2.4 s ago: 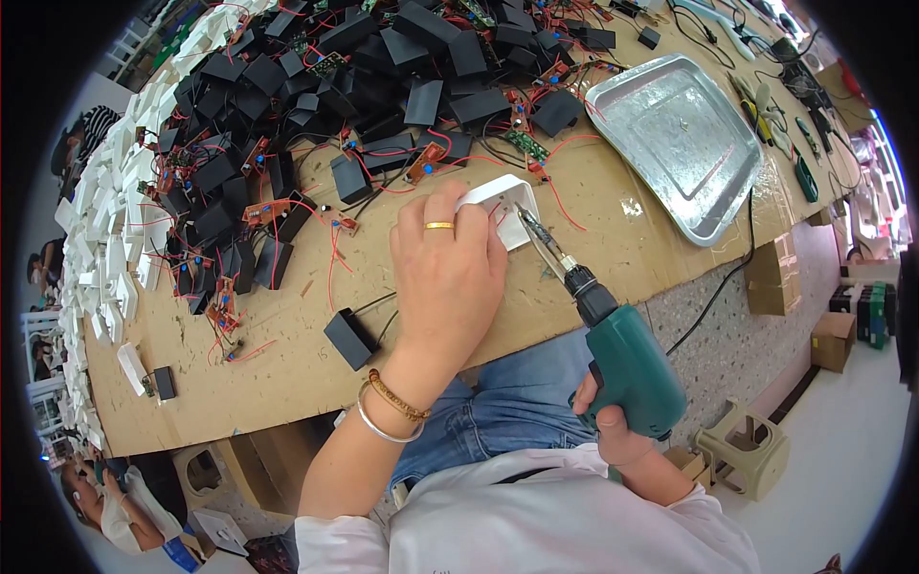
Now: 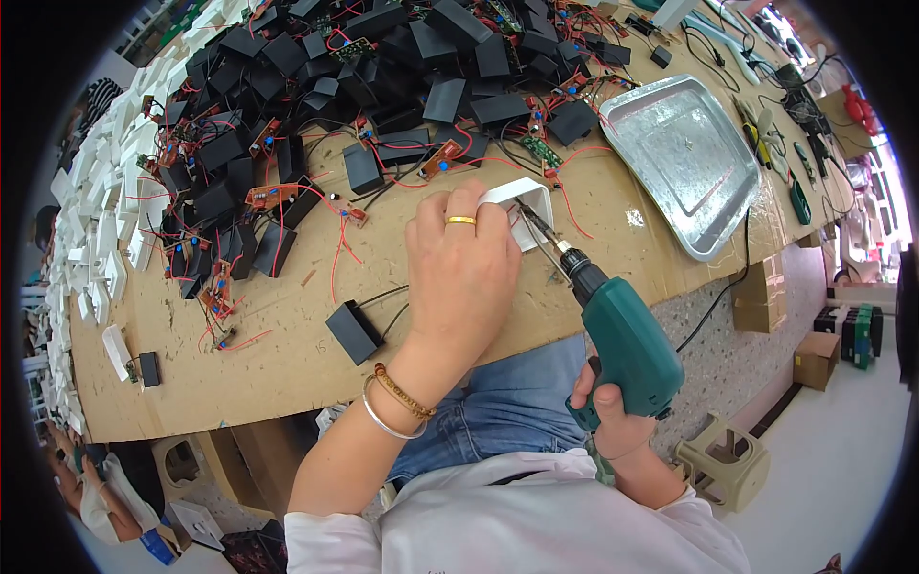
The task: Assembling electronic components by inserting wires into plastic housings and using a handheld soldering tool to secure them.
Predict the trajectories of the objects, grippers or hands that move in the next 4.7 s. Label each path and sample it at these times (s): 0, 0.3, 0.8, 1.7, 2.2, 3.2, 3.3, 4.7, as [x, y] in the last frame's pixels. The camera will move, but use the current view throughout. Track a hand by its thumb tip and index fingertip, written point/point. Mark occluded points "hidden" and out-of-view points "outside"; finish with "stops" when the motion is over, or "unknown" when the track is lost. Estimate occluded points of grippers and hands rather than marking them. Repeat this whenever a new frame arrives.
green soldering gun: [627, 344] [636, 356] [727, 218] [693, 187] stops
white plastic housing: [517, 214] [517, 213] [517, 215] [185, 241] [125, 329] stops
white plastic housing: hidden hidden hidden [98, 269] [142, 238] [427, 285] [435, 279] [431, 247]
black box with wired circuit board: [353, 331] [354, 330] [353, 330] [236, 348] [150, 399] stops
black box with wired circuit board: [404, 146] [404, 146] [404, 146] [404, 146] [404, 146] [399, 147] [404, 141] [348, 327]
left hand: [502, 234]/[494, 220] [501, 234]/[492, 222] [498, 234]/[492, 222] [206, 272]/[136, 255] [151, 265]/[112, 264] [417, 282]/[402, 229] [412, 284]/[399, 233] [396, 289]/[419, 285]
right hand: [595, 393]/[591, 345] [608, 403]/[598, 344] [709, 254]/[733, 240] [628, 248]/[640, 222] [554, 242]/[562, 208] [496, 161]/[507, 150] [499, 155]/[510, 146] [466, 244]/[445, 232]

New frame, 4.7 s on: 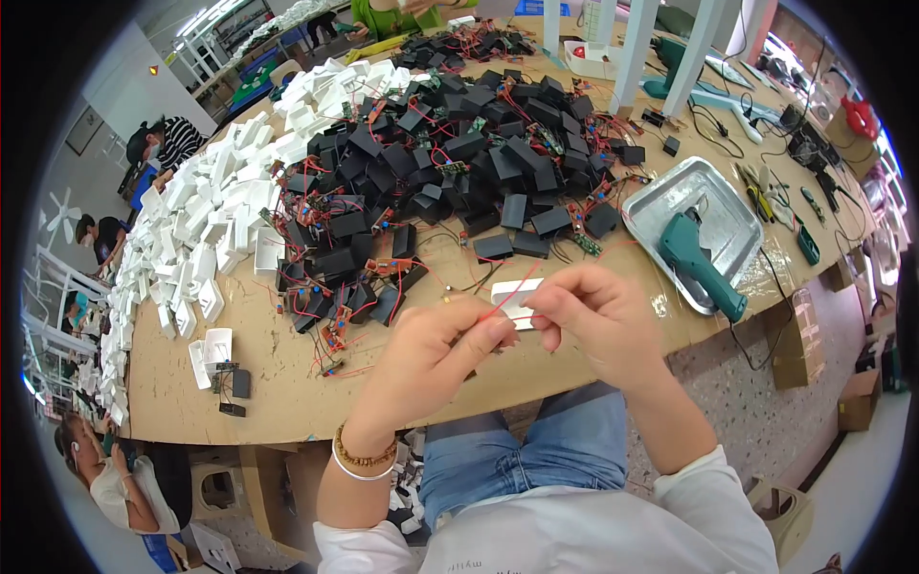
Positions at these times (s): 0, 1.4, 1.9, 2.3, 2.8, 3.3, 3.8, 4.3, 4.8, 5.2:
green soldering gun: [691, 255] [691, 255] [691, 255] [691, 255] [691, 255] [691, 255] [691, 248] [697, 415] [658, 393] [661, 386]
white plastic housing: [517, 301] [549, 300] [548, 299] [557, 298] stops
black box with wired circuit board: [481, 330] [472, 361] stops
left hand: [498, 322]/[507, 325] [564, 335]/[551, 319] [548, 318]/[539, 315] [550, 312]/[546, 306] [549, 317]/[547, 309] stops
right hand: [536, 299]/[524, 294] [571, 299]/[591, 311] [569, 302]/[590, 314] [576, 311]/[589, 311] [576, 305]/[590, 310] [602, 312]/[613, 299] [690, 272]/[719, 248] [656, 439]/[671, 405] [628, 429]/[631, 389] [640, 417]/[630, 387]

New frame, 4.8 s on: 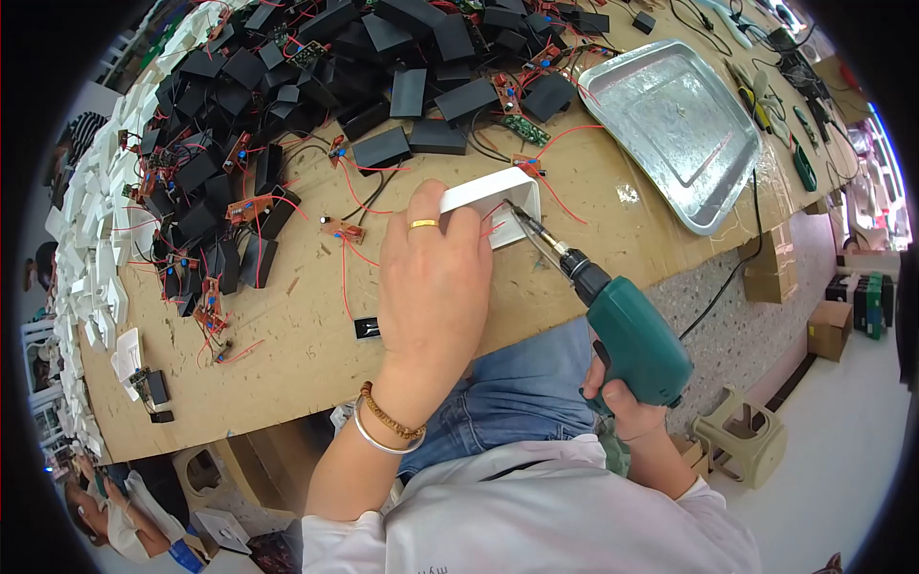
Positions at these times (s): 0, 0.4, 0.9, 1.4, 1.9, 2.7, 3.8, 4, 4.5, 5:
green soldering gun: [636, 340] [641, 332] [638, 333] [638, 334] [645, 343] [668, 358] [674, 357] [671, 357] [643, 332] [637, 330]
white plastic housing: [492, 207] [493, 206] [492, 207] [492, 206] [490, 207] [487, 210] [518, 200] stops
black box with wired circuit board: [366, 327] [367, 328] [366, 328] [366, 327] [366, 328] [355, 328] [388, 312] stops
left hand: [476, 235]/[460, 230] [477, 237]/[461, 231] [476, 234]/[460, 230] [478, 234]/[461, 232] [479, 233]/[460, 230] [471, 245]/[461, 226] [510, 210]/[495, 208] stops
right hand: [597, 390]/[599, 326] [613, 377]/[597, 325] [608, 375]/[597, 341] [607, 378]/[597, 334] [617, 392]/[600, 336] [643, 410]/[616, 336] [651, 406]/[623, 335] [645, 405]/[622, 337] [613, 381]/[601, 318] [597, 374]/[597, 355]

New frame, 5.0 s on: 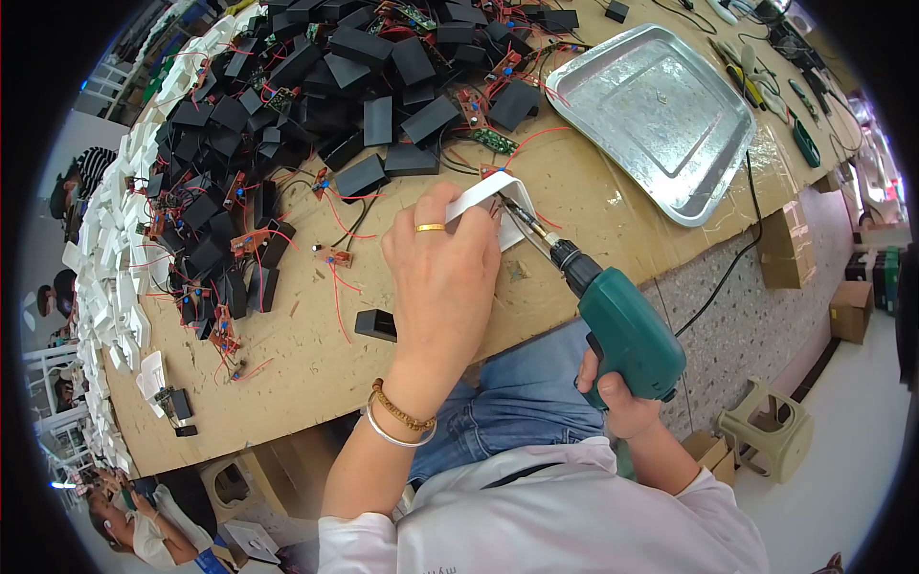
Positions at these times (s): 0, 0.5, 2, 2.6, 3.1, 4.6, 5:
green soldering gun: [629, 331] [627, 329] [638, 330] [700, 160] [652, 141] [666, 145] [666, 145]
white plastic housing: [491, 210] [491, 209] hidden [494, 218] [482, 216] [140, 404] [140, 404]
white plastic housing: hidden hidden hidden hidden hidden [290, 309] [409, 271]
black box with wired circuit board: [375, 324] [374, 324] hidden [374, 332] [376, 307] [162, 431] [162, 431]
right hand: [588, 378]/[589, 359] [593, 379]/[591, 326] [612, 384]/[598, 327] [701, 205]/[726, 171] [639, 190]/[658, 154] [296, 95]/[320, 63] unknown

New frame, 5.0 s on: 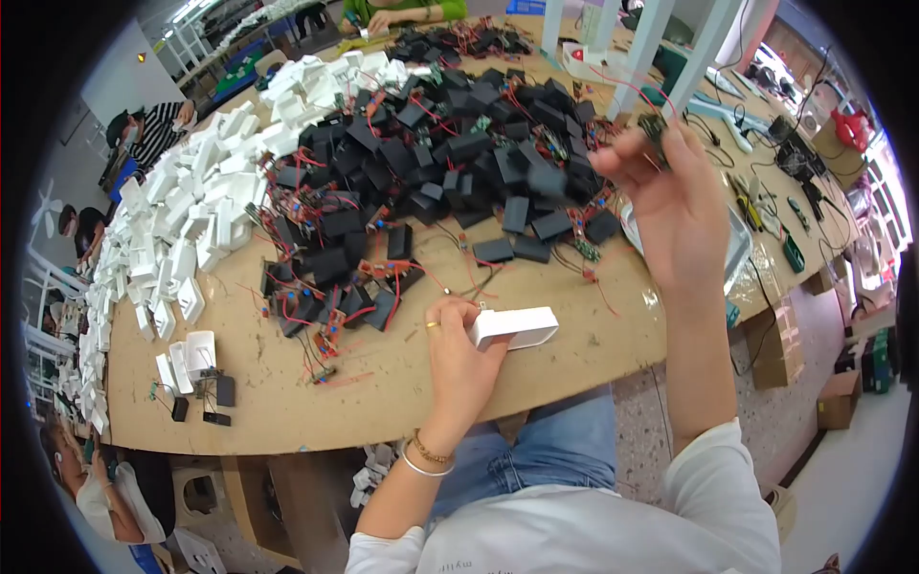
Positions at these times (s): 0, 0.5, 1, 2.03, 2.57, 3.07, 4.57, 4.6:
green soldering gun: [729, 310] [729, 310] [729, 310] [729, 310] [729, 310] [729, 310] [685, 264] [685, 264]
white plastic housing: [514, 329] [540, 305] [540, 305] [554, 313] [544, 311] [546, 313] [555, 315] [555, 315]
black box with wired circuit board: [547, 181] [583, 394] [512, 416] [440, 366] stops
left hand: [505, 339]/[472, 301] [574, 389]/[588, 367] [507, 358]/[513, 344] [538, 330]/[537, 316] [549, 326]/[547, 317] [547, 334]/[547, 323] [552, 328]/[548, 330] [551, 328]/[547, 330]
right hand: [684, 138]/[647, 128] [598, 399]/[590, 378] [554, 375]/[571, 305] [567, 327]/[582, 321] [580, 321]/[585, 297] [570, 333]/[565, 322] [690, 281]/[714, 258] [692, 281]/[717, 258]

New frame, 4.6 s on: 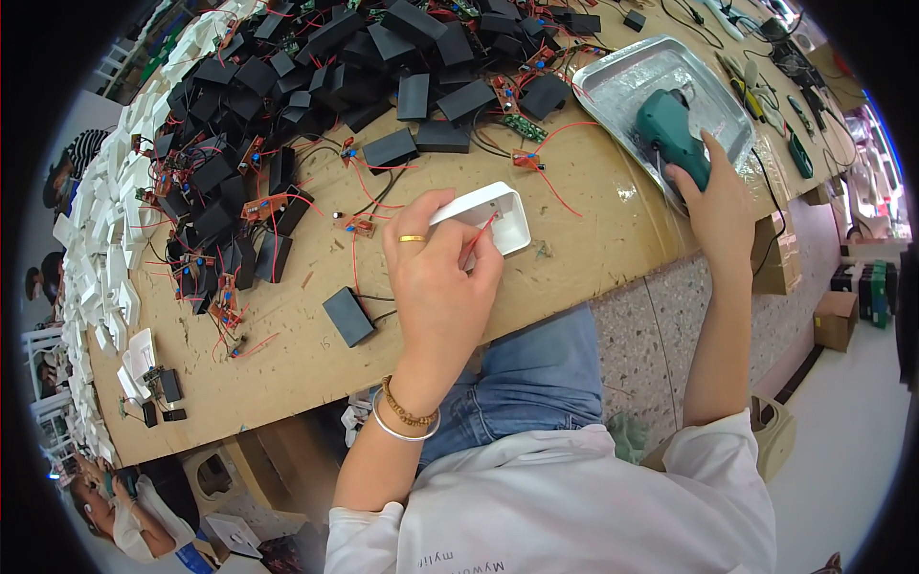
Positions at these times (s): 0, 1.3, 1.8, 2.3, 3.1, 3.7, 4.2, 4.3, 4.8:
green soldering gun: [671, 136] [637, 342] [639, 339] [638, 340] [648, 348] [645, 350] [648, 355] [649, 355] [635, 337]
left hand: [482, 238]/[475, 242] [483, 238]/[477, 238] [483, 239]/[477, 239] [483, 238]/[477, 238] [485, 236]/[476, 238] [494, 234]/[481, 228] stops
right hand: [680, 168]/[711, 140] [595, 382]/[600, 378] [591, 386]/[595, 382] [596, 385]/[600, 379] [601, 400]/[606, 349] [594, 399]/[605, 342] [593, 401]/[606, 339] [592, 404]/[604, 341] [585, 383]/[596, 328]

